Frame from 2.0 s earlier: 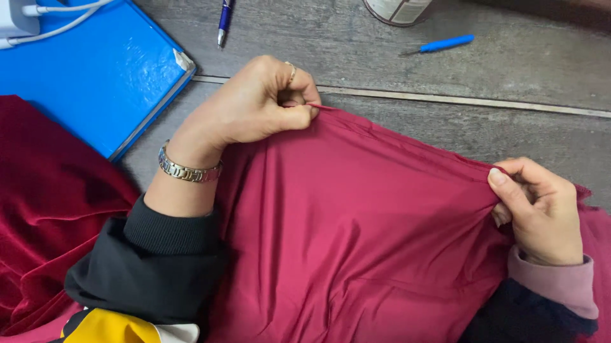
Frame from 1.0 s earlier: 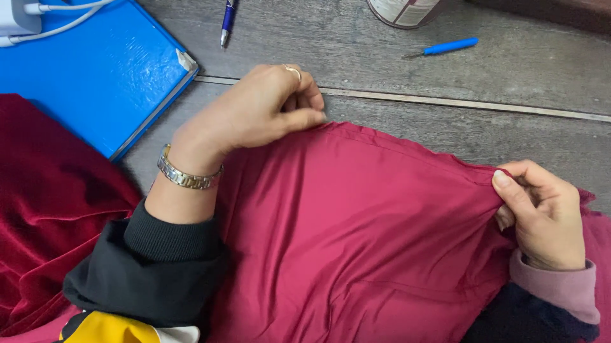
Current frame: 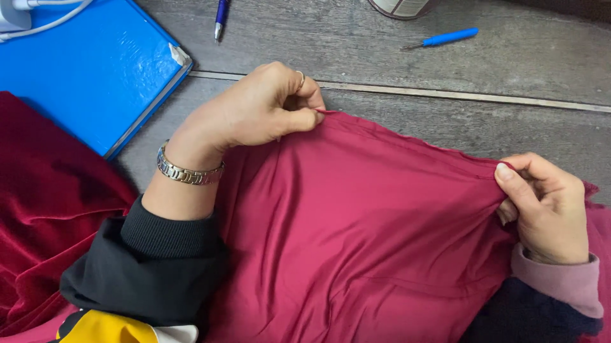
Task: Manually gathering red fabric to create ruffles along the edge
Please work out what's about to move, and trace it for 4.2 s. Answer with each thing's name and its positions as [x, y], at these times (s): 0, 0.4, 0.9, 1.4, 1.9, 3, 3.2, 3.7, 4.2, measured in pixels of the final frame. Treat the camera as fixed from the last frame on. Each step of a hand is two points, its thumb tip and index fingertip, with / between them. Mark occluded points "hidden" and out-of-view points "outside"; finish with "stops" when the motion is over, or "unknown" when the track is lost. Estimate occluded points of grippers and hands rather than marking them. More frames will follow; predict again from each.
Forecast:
red fabric garment: [353, 236] [353, 236] [340, 236] [346, 228] [331, 237] [323, 225] [321, 229] stops
left hand: [306, 119]/[314, 126] [295, 117]/[313, 125] [304, 122]/[309, 122] [298, 126]/[295, 96] [283, 98]/[276, 117] [298, 105]/[297, 110] [296, 100]/[293, 112] [316, 138]/[314, 93] [310, 117]/[313, 113]
right hand: [500, 167]/[498, 173] [502, 165]/[500, 173] [491, 165]/[486, 171] [471, 141]/[467, 137] [459, 138]/[459, 116] [327, 117]/[322, 116] [351, 116]/[347, 118] [343, 117]/[335, 119] [339, 100]/[329, 114]

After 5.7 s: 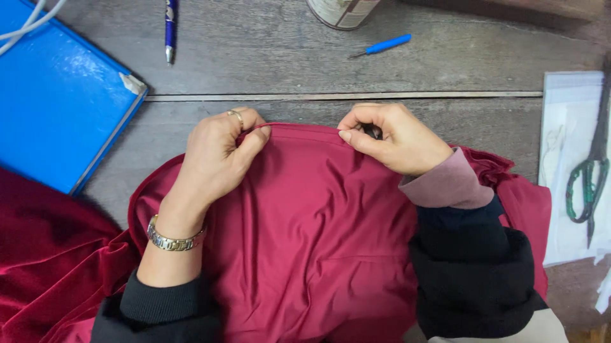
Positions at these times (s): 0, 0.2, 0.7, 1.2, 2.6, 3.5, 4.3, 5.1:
red fabric garment: [304, 233] [305, 231] [307, 231] [306, 229] [311, 228] [312, 228] [337, 228] [345, 225]
left hand: [266, 130]/[261, 144] [264, 128]/[261, 143] [261, 125]/[258, 140] [262, 125]/[260, 139] [258, 117]/[248, 106] [260, 100]/[242, 123] [407, 153]/[392, 142] [410, 147]/[411, 151]
right hand: [344, 137]/[344, 142] [361, 138]/[356, 138] [334, 142]/[323, 126] [354, 137]/[347, 136] [416, 149]/[412, 134] [434, 145]/[432, 154] [450, 143]/[450, 145] [436, 159]/[440, 149]

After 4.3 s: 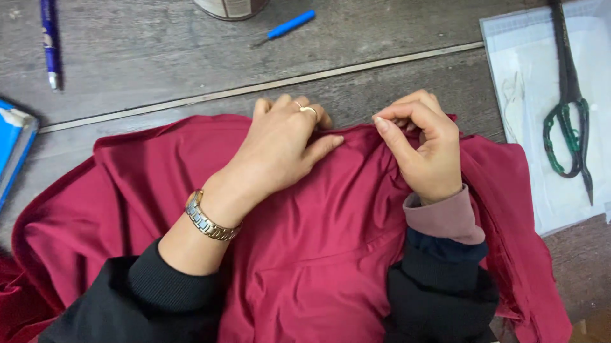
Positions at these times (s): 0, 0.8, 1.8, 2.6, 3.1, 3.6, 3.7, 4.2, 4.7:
left hand: [340, 140]/[325, 132] [340, 132]/[346, 137] [299, 87]/[302, 89] [342, 134]/[342, 142] [337, 131]/[336, 137] [340, 133]/[338, 140] [339, 132]/[338, 139] [341, 133]/[340, 141] [345, 136]/[344, 145]
right hand: [379, 118]/[379, 120] [369, 139]/[368, 127] [371, 133]/[376, 135] [354, 144]/[355, 136] [370, 142]/[373, 142] [364, 148]/[377, 136] [358, 147]/[359, 135] [355, 142]/[359, 142] [371, 143]/[373, 145]

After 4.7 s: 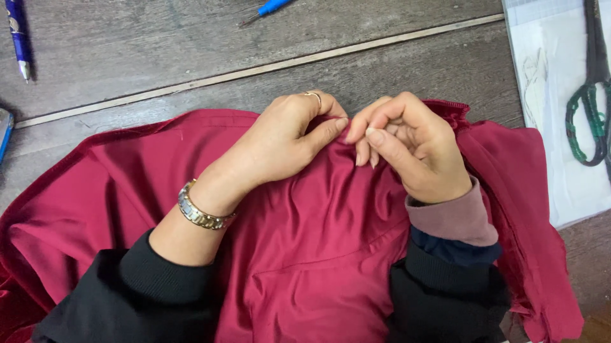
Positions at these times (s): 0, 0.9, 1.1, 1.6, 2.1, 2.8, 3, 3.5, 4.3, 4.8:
left hand: [344, 123]/[342, 132] [351, 135]/[339, 144] [352, 137]/[338, 142] [343, 130]/[333, 138] [338, 139]/[334, 136] [319, 140]/[318, 140] [339, 154]/[333, 129] [317, 134]/[322, 135] [312, 133]/[311, 137] [337, 133]/[337, 129]
right hand: [373, 131]/[374, 133] [372, 127]/[371, 136] [371, 128]/[371, 137] [381, 119]/[382, 125] [347, 144]/[336, 114] [357, 130]/[361, 143] [355, 133]/[358, 145] [359, 128]/[364, 138] [366, 125]/[368, 130] [367, 127]/[370, 133]

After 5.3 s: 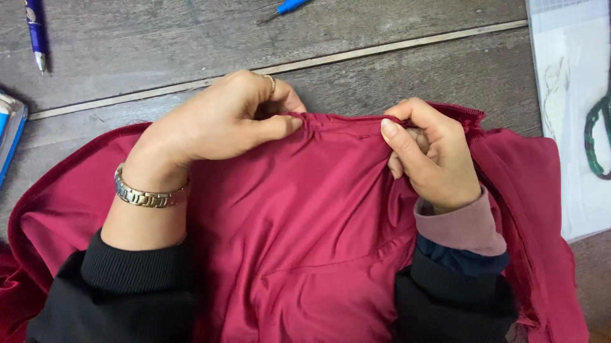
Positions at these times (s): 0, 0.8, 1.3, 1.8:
left hand: [295, 123]/[304, 127] [335, 160]/[341, 152] [314, 142]/[310, 147] [296, 142]/[304, 141]
right hand: [385, 125]/[388, 131] [364, 141]/[362, 146] [366, 142]/[364, 144] [375, 136]/[377, 149]

